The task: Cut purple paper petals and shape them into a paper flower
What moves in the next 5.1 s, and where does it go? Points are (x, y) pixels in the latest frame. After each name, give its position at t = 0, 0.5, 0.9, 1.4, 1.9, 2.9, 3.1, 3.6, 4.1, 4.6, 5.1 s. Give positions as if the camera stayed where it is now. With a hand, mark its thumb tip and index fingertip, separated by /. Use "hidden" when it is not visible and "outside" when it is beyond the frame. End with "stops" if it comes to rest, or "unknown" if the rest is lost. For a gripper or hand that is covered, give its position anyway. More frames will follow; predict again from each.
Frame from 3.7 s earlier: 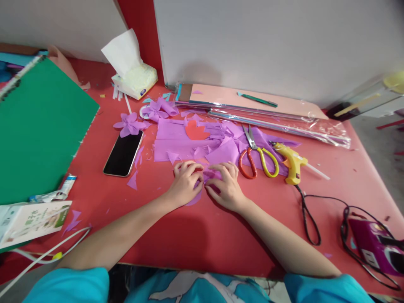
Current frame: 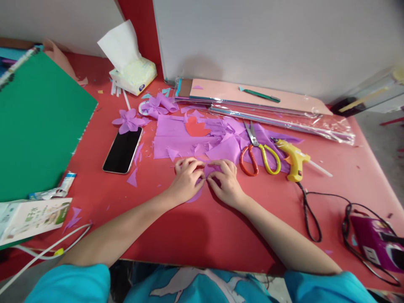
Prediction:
purple paper petal: (208, 173) (215, 174) (216, 174) (213, 170) (214, 172) (214, 174) (215, 174) (215, 176) (217, 176) (216, 177) (214, 179)
right hand: (210, 178)/(209, 180) (213, 181)/(215, 163) (212, 179)/(217, 164) (217, 174)/(225, 163) (212, 180)/(212, 177) (211, 183)/(210, 177) (210, 183)/(209, 178) (210, 185)/(210, 181) (213, 181)/(211, 181) (212, 181)/(210, 182) (209, 183)/(208, 185)

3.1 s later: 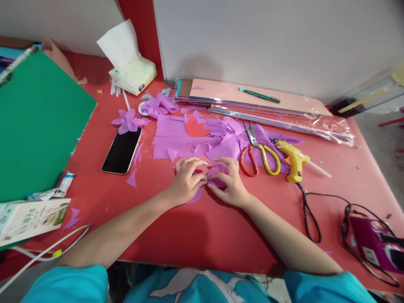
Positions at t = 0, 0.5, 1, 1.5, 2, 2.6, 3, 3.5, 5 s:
purple paper petal: (215, 175) (215, 177) (216, 176) (216, 177) (214, 179) (209, 183) (211, 181) (212, 180) (215, 178)
right hand: (210, 184)/(209, 179) (210, 185)/(210, 182) (213, 182)/(211, 181) (211, 182)/(209, 183) (209, 183)/(208, 186) (207, 184)/(208, 189) (212, 178)/(209, 180) (209, 181)/(207, 185) (221, 170)/(216, 166)

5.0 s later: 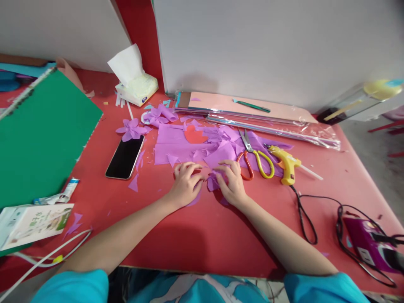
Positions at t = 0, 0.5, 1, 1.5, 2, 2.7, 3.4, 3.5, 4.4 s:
purple paper petal: (194, 199) (194, 199) (194, 199) (194, 199) hidden hidden (195, 194) (195, 191) (196, 198)
left hand: (202, 179)/(205, 181) (206, 180)/(204, 178) (205, 174)/(205, 177) (205, 176)/(204, 181) (204, 176)/(205, 181) (204, 172)/(209, 178) (195, 177)/(198, 178) (193, 180)/(194, 182) (195, 188)/(196, 184)
right hand: (219, 174)/(214, 170) (228, 179)/(225, 173) (225, 179)/(228, 169) (220, 180)/(220, 171) (217, 178)/(217, 181) (215, 182)/(215, 185) (219, 179)/(218, 182) (219, 180)/(218, 183) (204, 184)/(204, 186)

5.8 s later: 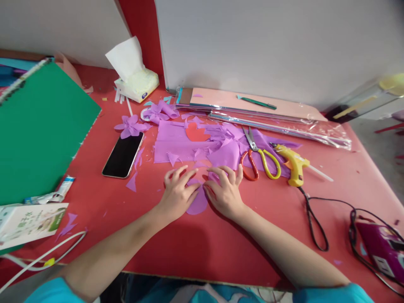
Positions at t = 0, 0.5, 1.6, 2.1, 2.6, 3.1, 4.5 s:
purple paper petal: (198, 199) (199, 206) (201, 209) (200, 208) (200, 208) (201, 212) (199, 208)
left hand: (197, 187)/(200, 185) (199, 193)/(202, 191) (201, 197)/(204, 194) (196, 189)/(197, 186) (192, 186)/(190, 193) (202, 194)/(203, 195) (197, 187)/(198, 186)
right hand: (207, 184)/(206, 185) (209, 188)/(208, 189) (211, 193)/(208, 192) stops

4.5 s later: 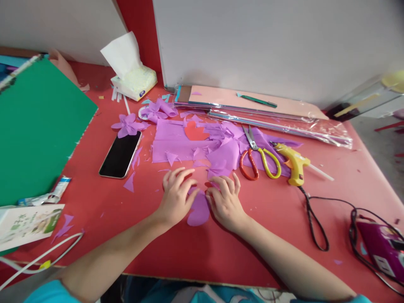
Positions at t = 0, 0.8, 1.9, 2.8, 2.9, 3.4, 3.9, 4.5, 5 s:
purple paper petal: (198, 209) (201, 211) (200, 211) (199, 208) (199, 200) (200, 193) (200, 204) stops
left hand: (196, 187)/(197, 186) (201, 192)/(202, 193) (200, 191)/(203, 194) (199, 190)/(201, 189) (196, 186)/(197, 180) (194, 185)/(192, 191) (200, 193)/(199, 194) stops

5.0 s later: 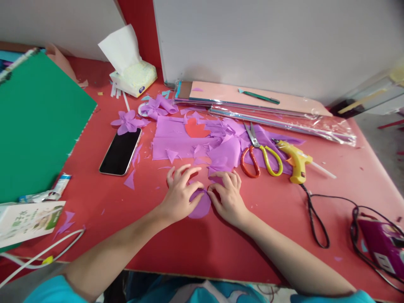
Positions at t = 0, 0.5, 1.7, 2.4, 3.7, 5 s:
purple paper petal: (200, 203) (200, 204) (199, 201) (201, 207) (201, 207) (200, 189)
left hand: (201, 190)/(201, 190) (201, 190)/(201, 191) (195, 181)/(191, 185) (201, 190)/(203, 193) (200, 191)/(204, 193) (191, 180)/(189, 190)

